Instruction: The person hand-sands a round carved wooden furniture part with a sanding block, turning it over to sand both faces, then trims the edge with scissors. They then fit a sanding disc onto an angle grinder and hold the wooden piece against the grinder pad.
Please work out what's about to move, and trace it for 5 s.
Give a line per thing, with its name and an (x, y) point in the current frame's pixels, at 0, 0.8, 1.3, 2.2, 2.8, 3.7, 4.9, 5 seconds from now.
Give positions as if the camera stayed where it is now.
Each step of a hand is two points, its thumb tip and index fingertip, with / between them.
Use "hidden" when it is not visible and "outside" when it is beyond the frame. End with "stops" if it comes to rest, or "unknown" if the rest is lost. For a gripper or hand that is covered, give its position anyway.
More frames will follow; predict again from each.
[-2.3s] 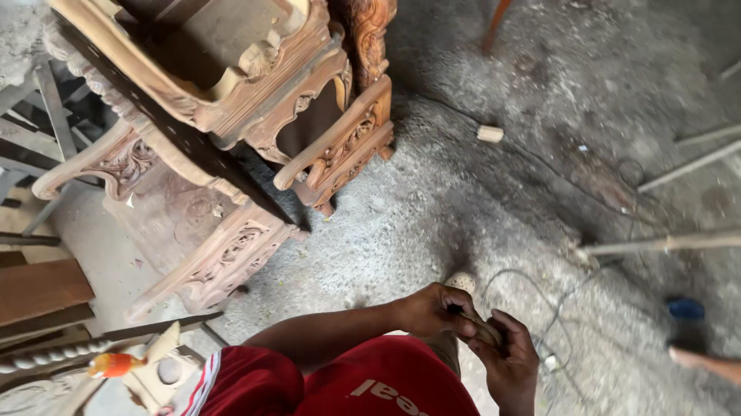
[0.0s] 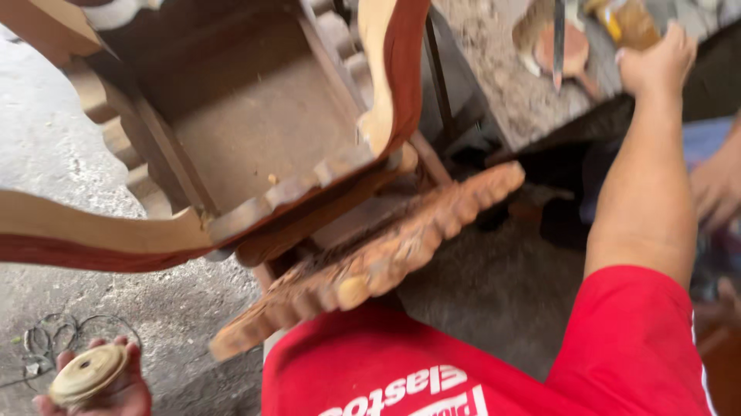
sanding disc with green print: (89, 373) outside (78, 121) (91, 143) (99, 158) stops
worn tan sanding disc: hidden hidden hidden (83, 254) outside outside outside outside
left hand: (35, 398)/(67, 356) outside (122, 136)/(68, 75) outside/(62, 395) outside outside outside outside

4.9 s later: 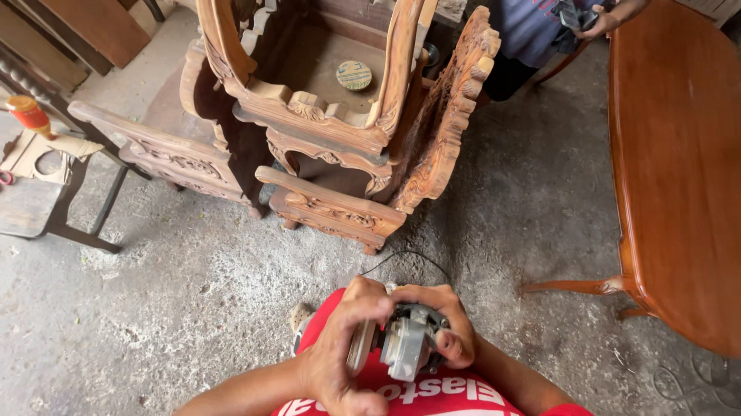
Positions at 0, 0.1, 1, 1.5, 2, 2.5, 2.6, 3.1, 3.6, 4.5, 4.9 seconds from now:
yellow angle grinder: (408, 337) (408, 322) (406, 255) (420, 235) (407, 206) (405, 247) (402, 247) (361, 260) (322, 309) (244, 327) (261, 314)
sanding disc with green print: (353, 75) (353, 75) (353, 75) (353, 75) (353, 75) (350, 69) (349, 53) (346, 205) (294, 275) (129, 351) (134, 369)
worn tan sanding disc: (362, 342) (364, 315) (393, 223) (387, 222) (321, 83) (296, 102) (296, 102) (296, 102) (296, 102) hidden hidden
left hand: (381, 407)/(378, 299) (374, 396)/(368, 274) (365, 238)/(373, 166) (400, 248)/(408, 167) (327, 99)/(326, 50) (353, 70)/(354, 69) (352, 67)/(352, 63) (347, 230)/(341, 198) (286, 286)/(291, 253) (178, 366)/(166, 310) (161, 354)/(180, 307)
right hand: (443, 337)/(389, 299) (446, 322)/(388, 289) (467, 219)/(413, 205) (467, 200)/(412, 194) (463, 181)/(400, 171) (472, 246)/(416, 212) (468, 241)/(413, 210) (416, 217)/(361, 214) (370, 252)/(307, 259) (283, 262)/(209, 272) (289, 252)/(224, 261)

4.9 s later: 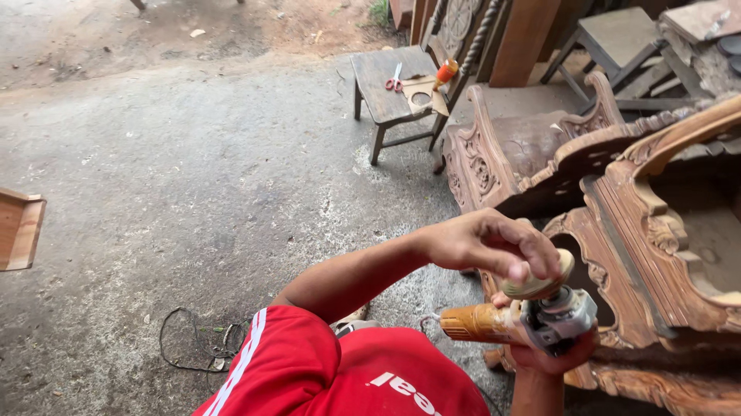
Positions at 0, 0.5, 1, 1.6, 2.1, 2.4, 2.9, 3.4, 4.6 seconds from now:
yellow angle grinder: (519, 322) (513, 315) (505, 309) (502, 311) (506, 303) (500, 296) (494, 227) (448, 234) (554, 267)
sanding disc with green print: (540, 275) (530, 267) (509, 263) (508, 264) (505, 261) (505, 245) (493, 179) (443, 185) (570, 221)
left hand: (530, 281)/(552, 269) (526, 286)/(558, 248) (490, 295)/(543, 216) (498, 299)/(546, 238) (493, 299)/(546, 237) (508, 249)/(527, 223) (490, 291)/(493, 229) (414, 312)/(447, 290) (513, 327)/(535, 306)
right hand: (608, 320)/(547, 268) (596, 308)/(537, 263) (578, 294)/(520, 258) (568, 296)/(522, 259) (564, 292)/(533, 255) (553, 284)/(533, 246) (459, 217)/(453, 195) (427, 238)/(426, 223) (544, 261)/(530, 254)

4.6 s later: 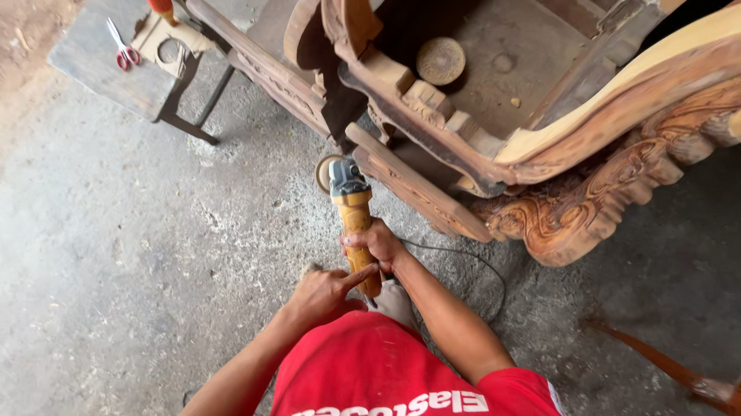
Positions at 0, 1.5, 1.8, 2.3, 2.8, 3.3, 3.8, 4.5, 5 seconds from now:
yellow angle grinder: (355, 225) (230, 315) (195, 329) (215, 327) (191, 345) (194, 348) (198, 351) (197, 357) (198, 361)
sanding disc with green print: (330, 174) (209, 262) (162, 276) (174, 282) (134, 302) (133, 305) (139, 311) (140, 313) (142, 319)
worn tan sanding disc: (441, 60) hidden hidden (199, 415) (105, 317) (100, 327) (122, 335) (120, 338) (115, 336)
left hand: (369, 295)/(375, 259) (213, 369)/(214, 333) (218, 398)/(206, 374) (164, 407)/(203, 347) (105, 320)/(109, 280) (107, 332)/(103, 287) (143, 341)/(125, 301) (154, 344)/(121, 307) (116, 339)/(119, 300)
right hand: (337, 235)/(329, 226) (207, 311)/(211, 302) (171, 332)/(177, 320) (198, 342)/(203, 325) (185, 377)/(190, 347) (191, 384)/(195, 351) (195, 388)/(198, 348) (192, 399)/(199, 349) (196, 404)/(202, 354)

